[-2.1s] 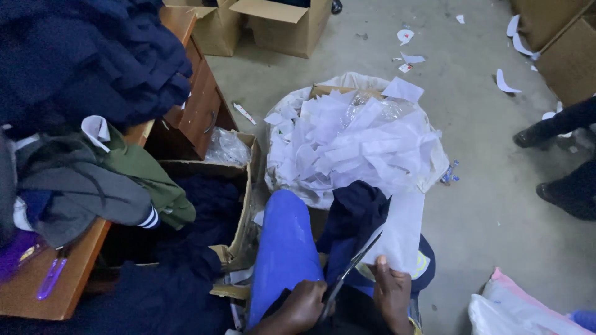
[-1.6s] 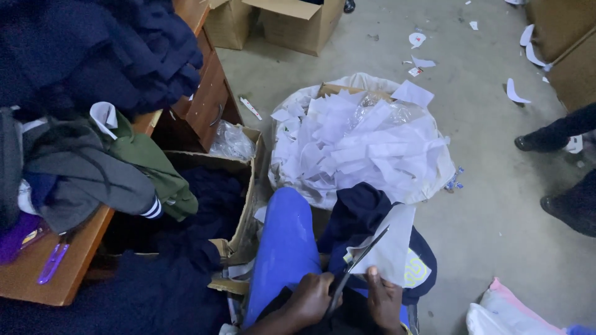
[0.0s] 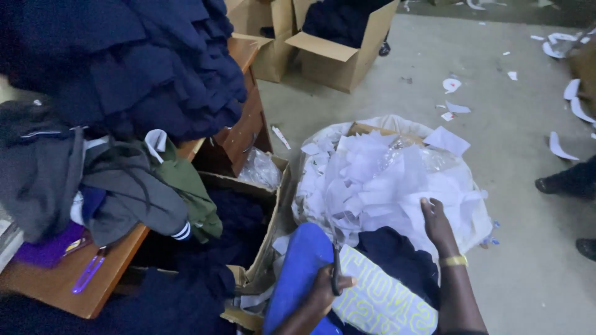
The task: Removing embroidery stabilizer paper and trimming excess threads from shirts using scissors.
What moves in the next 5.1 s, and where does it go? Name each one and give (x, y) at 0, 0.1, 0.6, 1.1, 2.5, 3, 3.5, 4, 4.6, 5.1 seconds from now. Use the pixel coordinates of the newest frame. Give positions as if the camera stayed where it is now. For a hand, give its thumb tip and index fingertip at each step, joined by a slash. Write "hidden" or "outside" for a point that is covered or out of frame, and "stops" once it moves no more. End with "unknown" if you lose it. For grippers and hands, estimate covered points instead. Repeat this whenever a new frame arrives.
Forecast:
large scissors with black and red handles: (336, 262) (317, 255) (154, 253) outside outside stops
purple thread snips: (90, 270) (90, 270) (90, 270) (90, 270) (225, 244) (246, 249) (268, 253) (293, 259) (300, 260) (341, 273)
navy shirt with white embroidery backing: (389, 284) (383, 286) (266, 289) outside outside outside outside hidden hidden hidden
white stabilizer paper offcut: (418, 216) (409, 208) hidden hidden hidden hidden hidden hidden hidden hidden
navy shirt with yellow and blue lettering: hidden hidden hidden hidden hidden hidden (286, 234) (347, 288) (356, 299) (367, 277)
left hand: (357, 282)/(347, 277) (340, 280)/(330, 275) (216, 273)/(196, 251) outside (220, 252)/(220, 242) (235, 238)/(234, 240) (329, 264)/(324, 265) (306, 259)/(295, 264) (324, 251)/(324, 243) (369, 288)/(373, 256)
right hand: (421, 203)/(426, 203) (414, 235)/(413, 229) (286, 313)/(278, 297) unknown

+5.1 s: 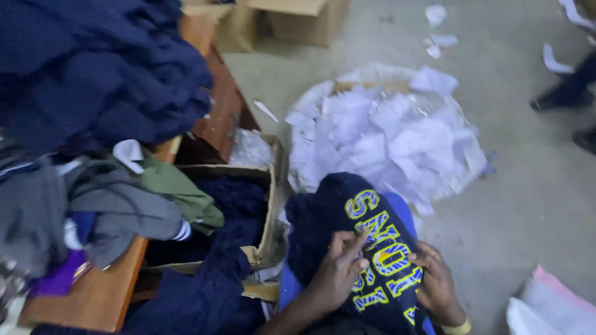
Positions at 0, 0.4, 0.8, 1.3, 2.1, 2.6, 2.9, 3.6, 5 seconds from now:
purple thread snips: (335, 256) (367, 255) (377, 258) (375, 259) (373, 258) (376, 261) (371, 261) (380, 264) (371, 267)
left hand: (363, 264)/(363, 232) (377, 265)/(380, 246) (377, 265)/(382, 246) (386, 269)/(390, 251) (387, 268)/(390, 251) (386, 265)/(392, 255) (385, 271)/(389, 255) (384, 268)/(394, 260) (379, 274)/(382, 259)
right hand: (410, 262)/(406, 247) (416, 264)/(425, 275) (404, 239)/(410, 255) (412, 242)/(397, 251) (408, 256)/(397, 246) (413, 248)/(397, 258) (411, 256)/(397, 256) (416, 255)/(401, 263) (431, 254)/(420, 252)

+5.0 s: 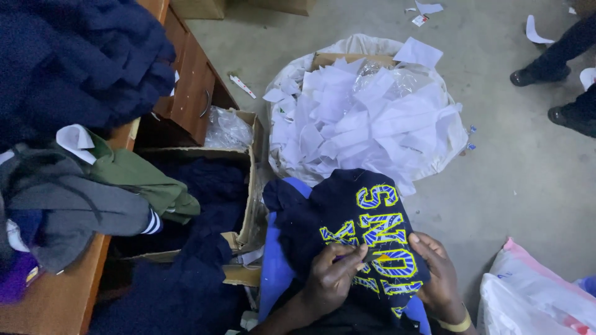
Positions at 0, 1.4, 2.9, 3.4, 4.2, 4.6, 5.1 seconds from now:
right hand: (414, 237)/(402, 235) (412, 244)/(398, 245) (410, 252)/(412, 233) (403, 263)/(416, 236) (394, 264)/(416, 234) (412, 251)/(416, 237) (425, 235)/(392, 219)

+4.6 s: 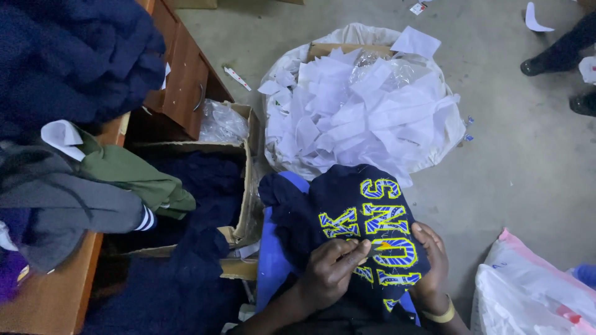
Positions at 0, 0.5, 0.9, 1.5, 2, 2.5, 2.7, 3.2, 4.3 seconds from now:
purple thread snips: (356, 251) (347, 247) (357, 241) (348, 243) (350, 248) (364, 261) (361, 262) (366, 263) (364, 271)
left hand: (361, 255)/(368, 245) (361, 252)/(365, 236) (358, 245)/(360, 230) (353, 248)/(358, 235) (355, 256)/(360, 239) (371, 268)/(374, 251) (371, 269)/(374, 252) (368, 264)/(379, 254) (378, 278)/(382, 259)
right hand: (410, 247)/(414, 232) (423, 231)/(390, 214) (410, 227)/(398, 223) (413, 227)/(399, 223) (410, 228)/(388, 230) (417, 225)/(390, 233) (417, 225)/(396, 245) (413, 226)/(386, 230) (395, 258)/(414, 236)

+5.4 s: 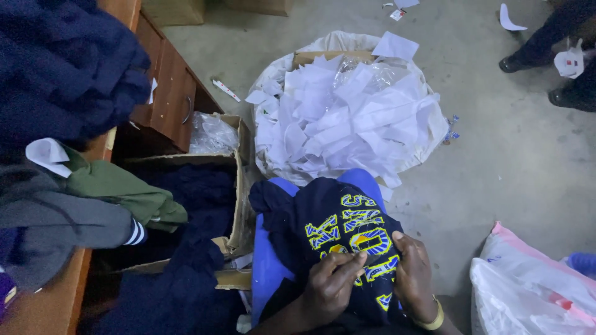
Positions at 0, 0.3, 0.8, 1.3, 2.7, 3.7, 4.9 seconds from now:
purple thread snips: (352, 265) (352, 266) (350, 266) (355, 268) (335, 254) (359, 258) (343, 258)
left hand: (357, 267)/(363, 253) (362, 269)/(365, 253) (367, 270)/(368, 254) (370, 272)/(370, 255) (346, 257)/(341, 237) (363, 265)/(375, 254) (352, 256)/(358, 248)
right hand: (387, 257)/(398, 236) (389, 258)/(398, 238) (385, 259)/(397, 242) (397, 250)/(393, 245) (387, 245)/(382, 250) (378, 219)/(373, 229) (375, 229)/(354, 227)

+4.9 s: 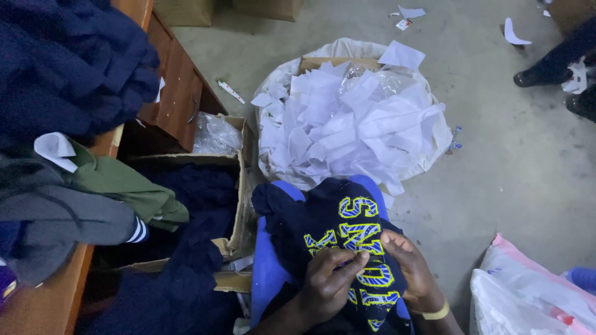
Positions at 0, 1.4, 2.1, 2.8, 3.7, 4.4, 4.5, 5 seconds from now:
purple thread snips: (350, 262) (334, 246) (330, 250) (326, 254) (335, 250) (328, 255) (329, 254) (335, 258)
navy shirt with yellow and blue lettering: (340, 244) (353, 249) (333, 245) (328, 242) (333, 239) (332, 242) stops
left hand: (359, 261)/(366, 253) (347, 244)/(339, 248) (339, 246)/(351, 226) (344, 249)/(327, 224) (347, 253)/(341, 236) (339, 260)/(335, 240) (340, 261)/(336, 240) (343, 260)/(344, 245)
right hand: (382, 234)/(360, 232) (395, 241)/(392, 242) (373, 242)/(381, 246) (365, 236)/(380, 247) (367, 239)/(378, 255) (366, 234)/(376, 240) (369, 232)/(368, 234) (371, 237)/(367, 231)

